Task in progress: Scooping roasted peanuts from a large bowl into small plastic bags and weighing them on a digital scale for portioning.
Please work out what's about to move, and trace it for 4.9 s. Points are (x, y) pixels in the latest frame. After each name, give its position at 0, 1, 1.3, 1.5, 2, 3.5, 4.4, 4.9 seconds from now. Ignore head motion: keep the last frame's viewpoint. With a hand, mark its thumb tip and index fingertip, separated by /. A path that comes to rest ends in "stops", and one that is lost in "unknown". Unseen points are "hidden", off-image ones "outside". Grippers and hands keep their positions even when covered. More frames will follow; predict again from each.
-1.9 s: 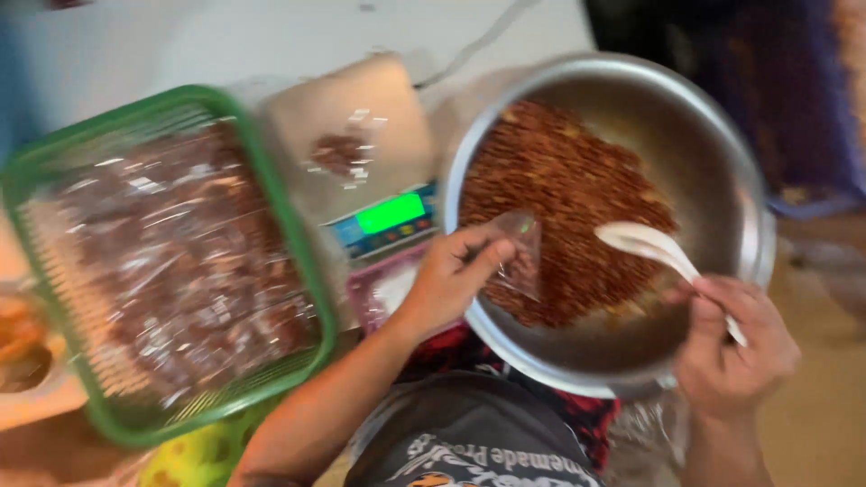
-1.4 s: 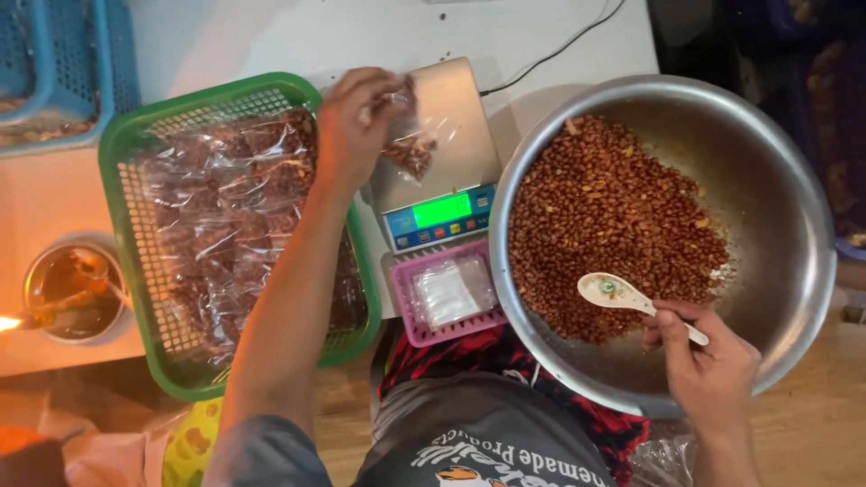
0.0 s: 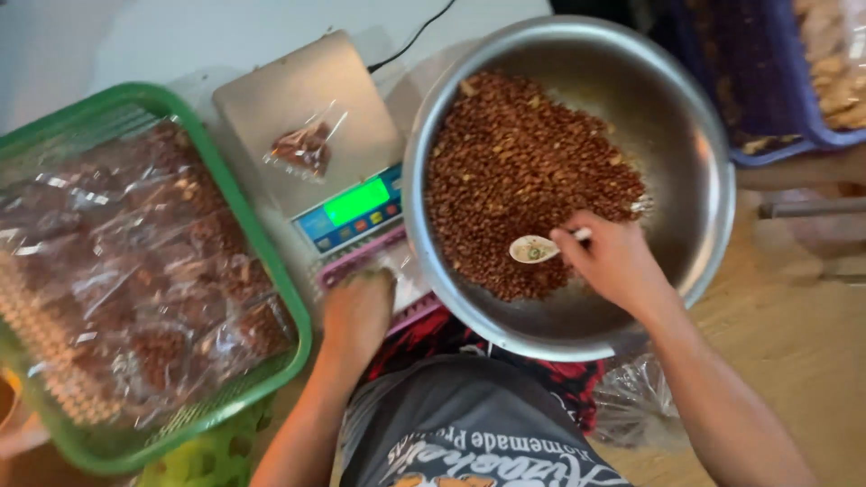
white soup spoon: (545, 246) (581, 238) (598, 230) (596, 228) (620, 226) (613, 226) (551, 257) hidden
small clear bag of peanuts: (303, 146) (303, 146) (303, 146) (303, 146) (303, 146) (538, 268) (291, 139) (291, 139)
small clear bag of peanuts: hidden (488, 229) (542, 233) (560, 224) (326, 122) (320, 148) (233, 71) (510, 256)
left hand: (394, 288)/(385, 290) (472, 224)/(465, 220) (524, 234)/(521, 215) (558, 265)/(561, 214) (381, 142)/(390, 168) (541, 295)/(549, 206) (266, 102)/(249, 70) (519, 284)/(523, 215)
right hand: (558, 234)/(564, 237) (624, 229)/(608, 236) (649, 227)/(630, 229) (612, 265)/(604, 256) (663, 252)/(660, 245) (653, 263)/(650, 255) (578, 263)/(577, 256) (548, 298)/(533, 274)

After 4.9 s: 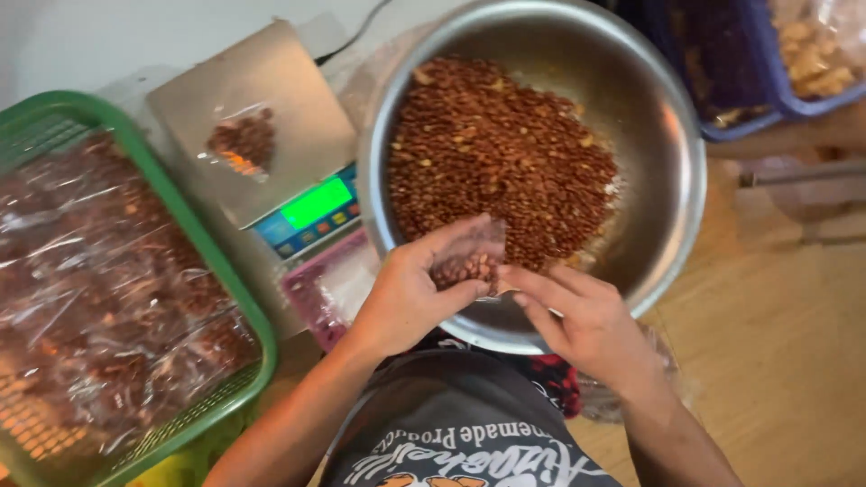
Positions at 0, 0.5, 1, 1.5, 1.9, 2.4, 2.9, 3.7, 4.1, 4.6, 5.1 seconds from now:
white soup spoon: hidden hidden hidden hidden hidden (502, 267) (518, 261) (510, 258) (455, 193) (542, 224) (543, 254)
small clear bag of peanuts: (470, 260) (485, 270) (483, 273) (491, 278) (483, 294) (5, 378) (85, 425) hidden hidden hidden hidden
small clear bag of peanuts: hidden hidden hidden hidden hidden hidden hidden hidden (327, 298) (398, 256) (442, 263)
left hand: (487, 285)/(487, 211) (498, 285)/(497, 232) (494, 279)/(497, 245) (493, 267)/(504, 259) (483, 258)/(495, 235) (64, 389)/(93, 338) (49, 478)/(41, 464) (360, 282)/(354, 290) (324, 302)/(310, 294) (402, 248)/(406, 240) (426, 253)/(419, 247)
right hand: (518, 297)/(501, 272) (522, 298)/(500, 283) (517, 297)/(498, 283) (510, 294)/(492, 274) (507, 291)/(490, 261) (530, 261)/(527, 240) (544, 249)/(542, 230) (520, 241)/(524, 245) (468, 184)/(461, 188) (582, 224)/(569, 220) (583, 247)/(573, 246)

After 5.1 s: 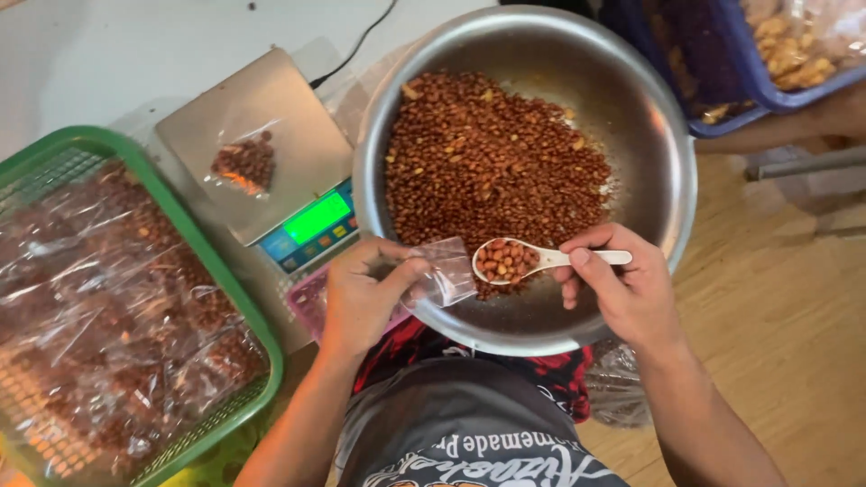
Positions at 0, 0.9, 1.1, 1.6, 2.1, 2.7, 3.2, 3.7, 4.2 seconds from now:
white soup spoon: (536, 258) (451, 229) (454, 225) (524, 216) (581, 229) (545, 232) (545, 243) (532, 257) (465, 214)
small clear bag of peanuts: (245, 162) (245, 162) (245, 162) (245, 162) (228, 121) hidden hidden hidden hidden
small clear bag of peanuts: (441, 272) (358, 247) (349, 260) (483, 258) (252, 160) stops
left hand: (422, 263)/(416, 257) (374, 263)/(353, 213) (370, 274)/(349, 223) (488, 284)/(486, 240) (250, 107)/(251, 141) outside (154, 429)/(106, 423) (378, 293)/(364, 297) (352, 303)/(329, 312)
right hand: (574, 250)/(565, 250) (468, 226)/(473, 227) (475, 221)/(476, 224) (572, 257)/(559, 249) (620, 258)/(620, 249) (588, 244)/(581, 236) (584, 251)/(581, 247) (551, 250)/(554, 248) (473, 202)/(476, 217)

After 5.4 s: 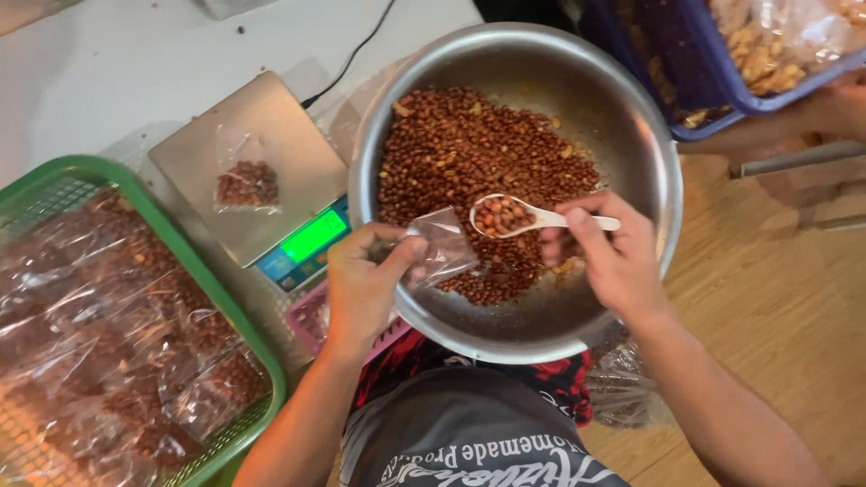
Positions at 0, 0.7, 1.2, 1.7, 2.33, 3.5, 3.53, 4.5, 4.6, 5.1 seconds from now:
white soup spoon: (529, 218) (506, 220) (477, 240) (587, 229) (611, 203) (532, 234) (530, 234) (476, 239) (456, 224) (480, 225)
small clear bag of peanuts: (248, 181) (248, 181) (248, 181) (248, 181) (248, 181) (99, 446) (136, 435) hidden hidden hidden
small clear bag of peanuts: (438, 246) (387, 235) (384, 257) (481, 250) (503, 262) (236, 194) stops
left hand: (426, 242)/(418, 237) (420, 264)/(406, 218) (402, 282)/(388, 232) (500, 277)/(501, 223) (515, 276)/(521, 237) outside outside (360, 312)/(345, 324) (351, 326)/(326, 353) (353, 297)/(361, 287)
right hand: (572, 208)/(557, 207) (528, 217)/(529, 215) (500, 232)/(499, 239) (622, 224)/(611, 230) (655, 237)/(645, 230) (573, 233)/(564, 230) (570, 233)/(562, 230) (491, 227)/(492, 232) (467, 213)/(466, 217) (513, 223)/(503, 216)

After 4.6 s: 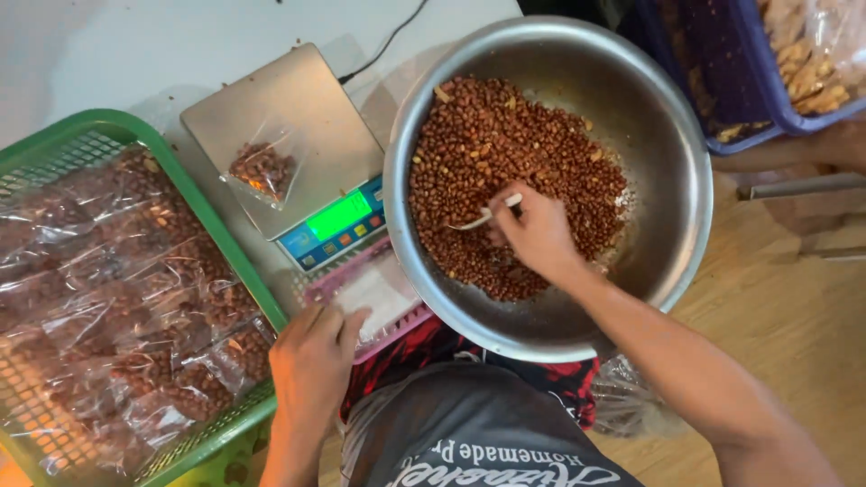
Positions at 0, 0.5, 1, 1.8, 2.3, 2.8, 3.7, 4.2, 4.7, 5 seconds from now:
white soup spoon: (480, 218) (508, 221) (589, 244) (625, 223) (567, 250) (546, 242) (487, 251) (481, 225) (515, 212) (582, 237)
small clear bag of peanuts: (264, 166) (264, 166) (264, 166) (264, 166) (158, 143) (144, 383) hidden hidden hidden hidden
small clear bag of peanuts: hidden (377, 266) (496, 253) (414, 206) (262, 177) stops
small clear bag of peanuts: hidden hidden hidden hidden hidden hidden hidden (355, 297) (432, 261) (496, 239)
left hand: (368, 311)/(340, 337) (380, 281)/(389, 271) (496, 239)/(490, 228) (376, 202)/(395, 220) (155, 146)/(148, 137) (182, 398)/(160, 376) (374, 296)/(354, 311) (346, 318)/(342, 311) (416, 255)/(416, 249) (490, 226)/(485, 215)
right hand: (493, 207)/(491, 212) (543, 221)/(531, 213) (631, 244)/(617, 239) (668, 253)/(671, 243) (612, 265)/(609, 258) (588, 251)/(585, 242) (499, 222)/(504, 237) (501, 207)/(496, 221) (554, 208)/(539, 204) (624, 230)/(607, 228)

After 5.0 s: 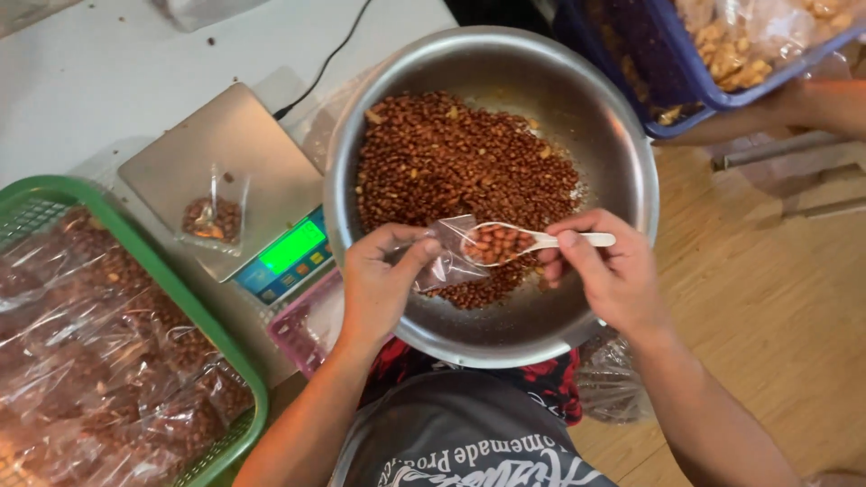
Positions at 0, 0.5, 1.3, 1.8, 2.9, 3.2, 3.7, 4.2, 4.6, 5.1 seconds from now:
white soup spoon: (525, 242) (537, 236) (476, 263) (463, 256) (423, 246) (457, 256) (413, 217) (512, 252) (505, 245) (496, 249)
small clear bag of peanuts: (214, 218) (214, 218) (115, 191) outside hidden hidden hidden hidden hidden hidden
small clear bag of peanuts: (451, 252) (468, 261) (214, 217) (214, 217) (214, 217) (214, 217) (214, 217) (214, 217) (214, 217) hidden
small clear bag of peanuts: hidden hidden hidden hidden hidden hidden (301, 314) (428, 263) (462, 270) (218, 215)
left hand: (436, 242)/(431, 231) (486, 294)/(481, 248) (114, 203)/(112, 187) outside (332, 326)/(315, 340) (309, 354)/(287, 353) (307, 323)/(312, 310) (416, 257)/(413, 249) (472, 291)/(467, 257) (201, 175)/(199, 208)
right hand: (563, 232)/(549, 230) (581, 295)/(569, 284) (509, 263)/(507, 258) (492, 248)/(492, 248) (427, 220)/(441, 232) (455, 225)/(466, 242) (441, 208)/(435, 212) (552, 239)/(539, 241) (556, 303)/(538, 288) (538, 264)/(535, 255)

